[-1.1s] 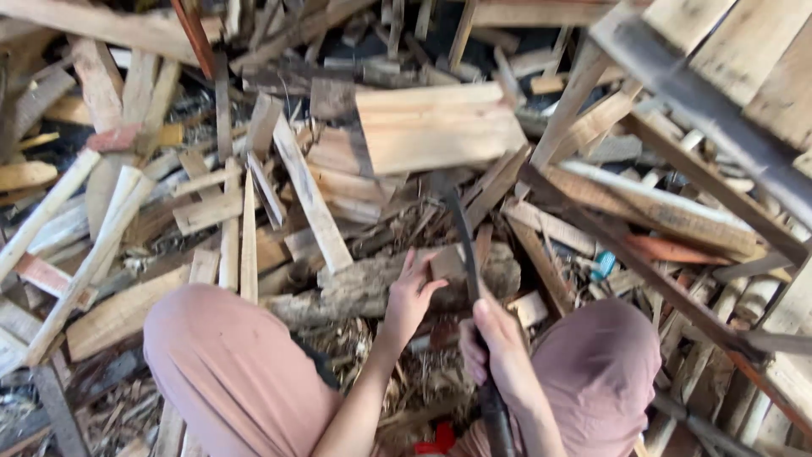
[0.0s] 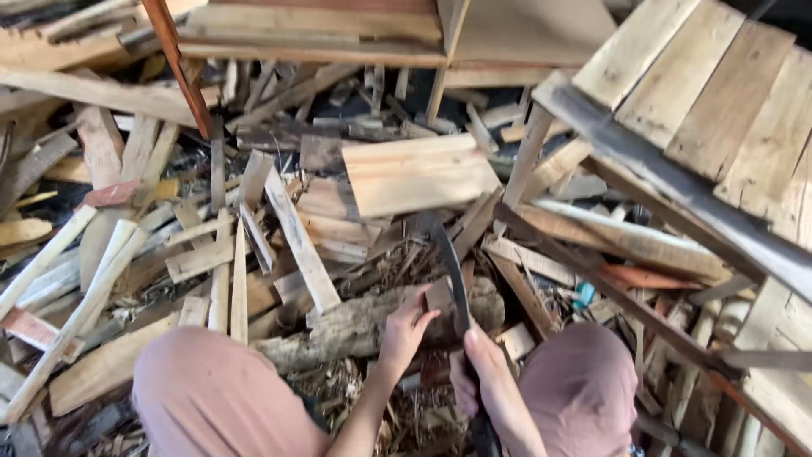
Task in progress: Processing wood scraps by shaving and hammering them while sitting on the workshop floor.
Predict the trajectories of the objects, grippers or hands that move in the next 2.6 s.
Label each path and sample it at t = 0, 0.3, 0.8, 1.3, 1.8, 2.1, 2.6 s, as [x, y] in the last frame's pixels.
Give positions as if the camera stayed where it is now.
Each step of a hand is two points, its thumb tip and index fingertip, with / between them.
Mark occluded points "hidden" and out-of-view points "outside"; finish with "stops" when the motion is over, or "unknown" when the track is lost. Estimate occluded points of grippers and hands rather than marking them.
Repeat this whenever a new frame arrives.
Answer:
curved dark machete: [461, 305] [459, 308] [466, 307] [457, 302] [498, 300] [475, 296] [500, 296]
small tan wood block: [439, 294] [437, 293] [439, 291] [429, 287] [449, 282] [437, 286] [450, 276]
left hand: [436, 315]/[430, 294] [439, 312]/[433, 285] [317, 269]/[313, 245] [317, 267]/[316, 247] [344, 265]/[352, 254] [328, 270]/[336, 259] [324, 265]/[331, 255]
right hand: [470, 332]/[447, 305] [468, 334]/[444, 306] [472, 331]/[451, 300] [462, 326]/[443, 294] [486, 360]/[502, 339] [468, 343]/[473, 337] [489, 350]/[494, 344]

